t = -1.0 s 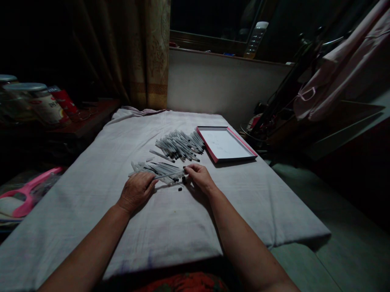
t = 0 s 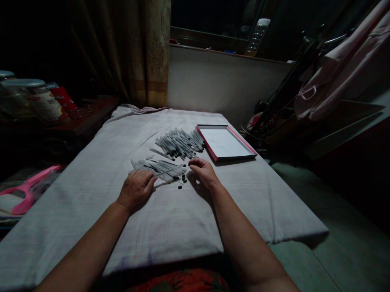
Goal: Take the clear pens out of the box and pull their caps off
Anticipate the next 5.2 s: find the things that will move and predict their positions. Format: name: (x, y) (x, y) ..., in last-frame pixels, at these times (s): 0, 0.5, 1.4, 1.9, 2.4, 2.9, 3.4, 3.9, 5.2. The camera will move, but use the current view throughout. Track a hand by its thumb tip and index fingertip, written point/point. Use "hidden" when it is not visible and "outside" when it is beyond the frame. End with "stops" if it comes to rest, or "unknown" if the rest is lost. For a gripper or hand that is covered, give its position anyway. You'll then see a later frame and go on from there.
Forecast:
clear pen: (166, 171) (166, 172) (147, 162) (156, 165) (167, 170) (167, 173) (174, 165) (174, 166) hidden
clear pen: (162, 154) (162, 154) (162, 154) (162, 154) (162, 154) (162, 154) (162, 154) (162, 154) (163, 171)
left hand: (157, 178)/(154, 180) (157, 178)/(155, 179) (141, 169)/(140, 168) (142, 171)/(142, 168) (153, 176)/(155, 172) (159, 179)/(156, 183) (148, 171)/(149, 169) (147, 174)/(149, 168) (152, 175)/(152, 170)
right hand: (188, 166)/(187, 166) (188, 170)/(185, 169) (197, 156)/(197, 160) (192, 168)/(189, 162) (185, 161)/(183, 173) (180, 165)/(184, 175) (191, 163)/(190, 164) (190, 168)/(187, 167) (181, 165)/(183, 168)

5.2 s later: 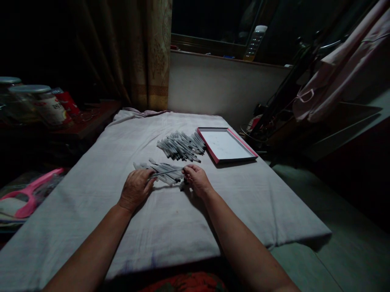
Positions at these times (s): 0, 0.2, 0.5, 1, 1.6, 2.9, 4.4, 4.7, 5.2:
clear pen: (166, 173) (168, 173) (167, 173) (168, 174) (162, 171) (170, 174) (174, 165) hidden hidden
clear pen: hidden hidden hidden hidden hidden hidden hidden (189, 152) (178, 163)
left hand: (155, 178)/(154, 172) (156, 180)/(155, 177) (156, 180)/(155, 177) (157, 180)/(155, 179) (153, 177)/(152, 177) (159, 181)/(159, 177) (148, 173)/(149, 170) (146, 173)/(147, 171) (149, 174)/(149, 165)
right hand: (183, 167)/(185, 170) (183, 169)/(185, 169) (182, 168)/(184, 170) (184, 170)/(185, 169) (200, 159)/(201, 162) (184, 165)/(185, 180) (189, 165)/(187, 165) (199, 161)/(198, 159) (194, 164)/(191, 167)

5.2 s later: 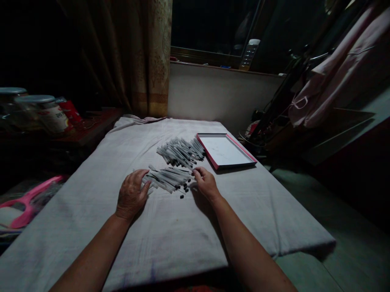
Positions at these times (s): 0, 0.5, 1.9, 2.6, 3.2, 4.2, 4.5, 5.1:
clear pen: (178, 170) (167, 182) (169, 184) (170, 185) (171, 185) (171, 186) (170, 184) (167, 181)
left hand: (149, 181)/(149, 172) (157, 189)/(156, 185) (159, 190)/(156, 191) (160, 191)/(155, 194) (159, 192)/(155, 199) (160, 193)/(155, 198) (157, 190)/(153, 195) (156, 188)/(154, 188)
right hand: (194, 171)/(191, 174) (185, 174)/(184, 186) (185, 179)/(186, 180) (185, 180)/(187, 180) (186, 179)/(186, 179) (189, 180)/(186, 181) (196, 173)/(196, 174) (190, 171)/(191, 179)

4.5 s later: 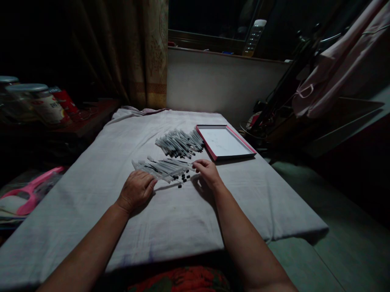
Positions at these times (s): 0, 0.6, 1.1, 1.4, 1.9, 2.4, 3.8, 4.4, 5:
clear pen: (168, 174) (164, 171) (168, 176) (180, 164) (169, 168) hidden hidden hidden hidden
clear pen: hidden hidden hidden hidden hidden (181, 151) (166, 163) stops
left hand: (155, 180)/(151, 185) (153, 178)/(151, 178) (158, 180)/(154, 184) (142, 169)/(142, 173) (137, 169)/(137, 165) (133, 152)/(136, 151) (154, 164)/(154, 166) stops
right hand: (194, 163)/(194, 165) (187, 162)/(188, 169) (180, 164)/(185, 177) (196, 157)/(197, 165) (182, 172)/(182, 173) (188, 157)/(190, 158) (183, 160)/(182, 162) (184, 160)/(185, 161) (183, 161)/(185, 163)

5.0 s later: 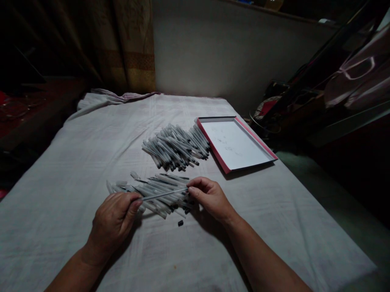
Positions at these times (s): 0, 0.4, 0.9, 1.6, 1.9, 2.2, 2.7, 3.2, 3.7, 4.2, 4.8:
clear pen: (161, 195) (160, 194) (160, 193) (107, 171) (148, 189) (162, 206) (177, 179) (169, 183) hidden hidden hidden
clear pen: hidden hidden hidden hidden hidden hidden hidden hidden (178, 153) (155, 185) (156, 193)
black pen end plug: (188, 188) (191, 184) (190, 197) hidden hidden hidden hidden hidden hidden hidden hidden
thin pen refill: hidden hidden hidden (184, 175) (176, 180) hidden hidden hidden hidden hidden hidden
clear pen cap: hidden hidden hidden hidden hidden (140, 208) (113, 194) (120, 187) hidden hidden hidden
left hand: (138, 202)/(140, 200) (135, 200)/(138, 201) (134, 201)/(137, 200) (86, 184)/(87, 183) (123, 199)/(126, 194) (150, 212)/(151, 205) (108, 190)/(110, 197) (115, 190)/(118, 186) (93, 183)/(102, 188) (129, 194)/(124, 178) (131, 200)/(135, 200)
right hand: (185, 190)/(188, 188) (189, 190)/(192, 186) (191, 196)/(187, 199) (202, 175)/(204, 180) (190, 186)/(192, 187) (182, 195)/(192, 216) (197, 178)/(200, 189) (187, 180)/(186, 179) (188, 160)/(186, 161) (178, 188)/(181, 192) (182, 188)/(181, 185)

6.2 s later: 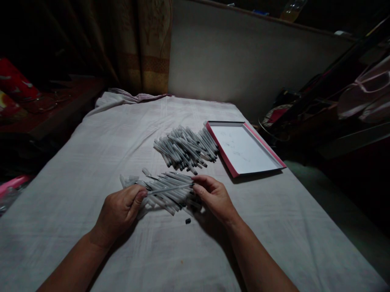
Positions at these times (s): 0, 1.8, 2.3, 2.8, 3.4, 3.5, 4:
clear pen: (167, 189) (165, 191) (159, 185) (162, 189) (155, 183) (166, 188) (171, 195)
left hand: (144, 194)/(144, 200) (144, 194)/(141, 202) (135, 191)/(135, 196) (138, 192)/(138, 195) (131, 187)/(132, 187) (142, 194)/(145, 193) (156, 204)/(157, 195)
right hand: (191, 187)/(191, 186) (191, 186)/(189, 186) (190, 192)/(184, 190) (196, 181)/(196, 187) (200, 180)/(197, 185) (196, 183)/(195, 194) (193, 184)/(195, 206)

